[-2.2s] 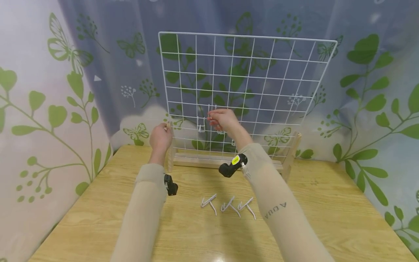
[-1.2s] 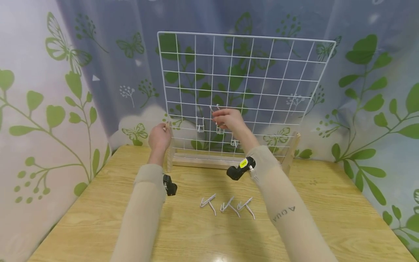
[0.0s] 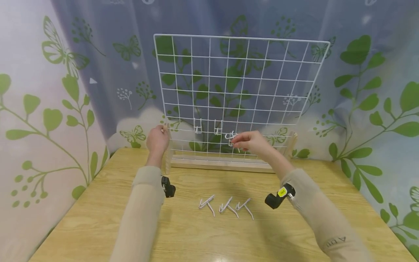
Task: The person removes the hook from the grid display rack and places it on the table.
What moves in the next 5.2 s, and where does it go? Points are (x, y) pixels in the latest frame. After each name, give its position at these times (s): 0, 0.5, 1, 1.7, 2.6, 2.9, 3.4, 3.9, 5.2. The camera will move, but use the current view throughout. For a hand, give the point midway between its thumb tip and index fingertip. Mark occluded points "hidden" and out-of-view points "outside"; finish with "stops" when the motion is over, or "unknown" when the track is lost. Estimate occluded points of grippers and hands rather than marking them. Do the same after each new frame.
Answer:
white metal hook: (231, 138) (246, 153) (258, 167) (265, 188) (260, 207) stops
right hand: (232, 143) (246, 158) (257, 172) (264, 191) (261, 209) (260, 209) (261, 207) (263, 197) (249, 166)

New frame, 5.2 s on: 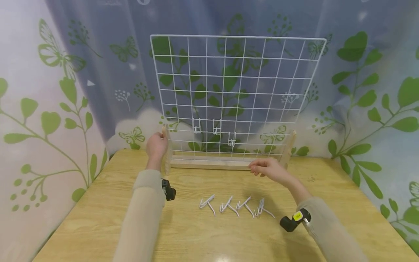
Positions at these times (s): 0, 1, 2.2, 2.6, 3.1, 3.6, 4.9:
white metal hook: (232, 142) (231, 141) (235, 137) (240, 138) (248, 141) (254, 153) (278, 199)
right hand: (249, 165) (231, 139) (231, 139) (238, 140) (245, 143) (254, 155) (277, 198)

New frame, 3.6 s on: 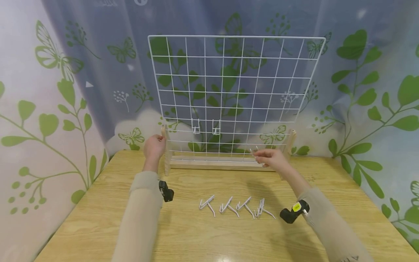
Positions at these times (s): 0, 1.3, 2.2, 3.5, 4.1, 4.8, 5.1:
white metal hook: (254, 153) (278, 199) (277, 205) stops
right hand: (253, 155) (277, 199) (278, 204) (263, 165) (248, 153) (234, 132) (228, 129)

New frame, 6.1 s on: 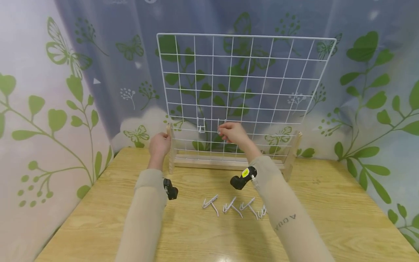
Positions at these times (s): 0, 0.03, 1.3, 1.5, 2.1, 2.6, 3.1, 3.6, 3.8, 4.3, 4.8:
white metal hook: (221, 128) (221, 128) (222, 128) (225, 131) (243, 140) (256, 152) (274, 165) (290, 177) (297, 184) (304, 201) (303, 209)
right hand: (218, 128) (218, 128) (221, 131) (225, 134) (241, 142) (256, 154) (273, 166) (289, 178) (295, 184) (302, 202) (301, 209)

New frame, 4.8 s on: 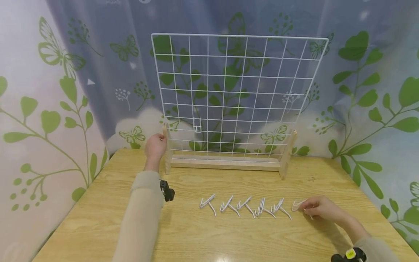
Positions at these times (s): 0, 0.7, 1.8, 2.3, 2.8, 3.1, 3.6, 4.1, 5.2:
right hand: (297, 207) (298, 202) (268, 158) (254, 151) (234, 132) (223, 126) (208, 122) (198, 124) (197, 125)

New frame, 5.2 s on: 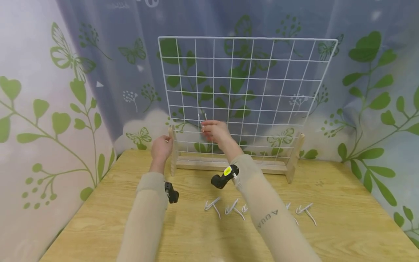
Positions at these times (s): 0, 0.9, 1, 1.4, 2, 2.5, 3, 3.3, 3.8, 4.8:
white metal hook: (203, 124) (208, 133) (208, 137) (211, 155) (220, 186) (232, 205) (269, 201) (288, 198) (311, 197) (328, 206)
right hand: (202, 126) (212, 139) (213, 142) (217, 160) (226, 189) (238, 207) (275, 204) (293, 201) (315, 200) (333, 209)

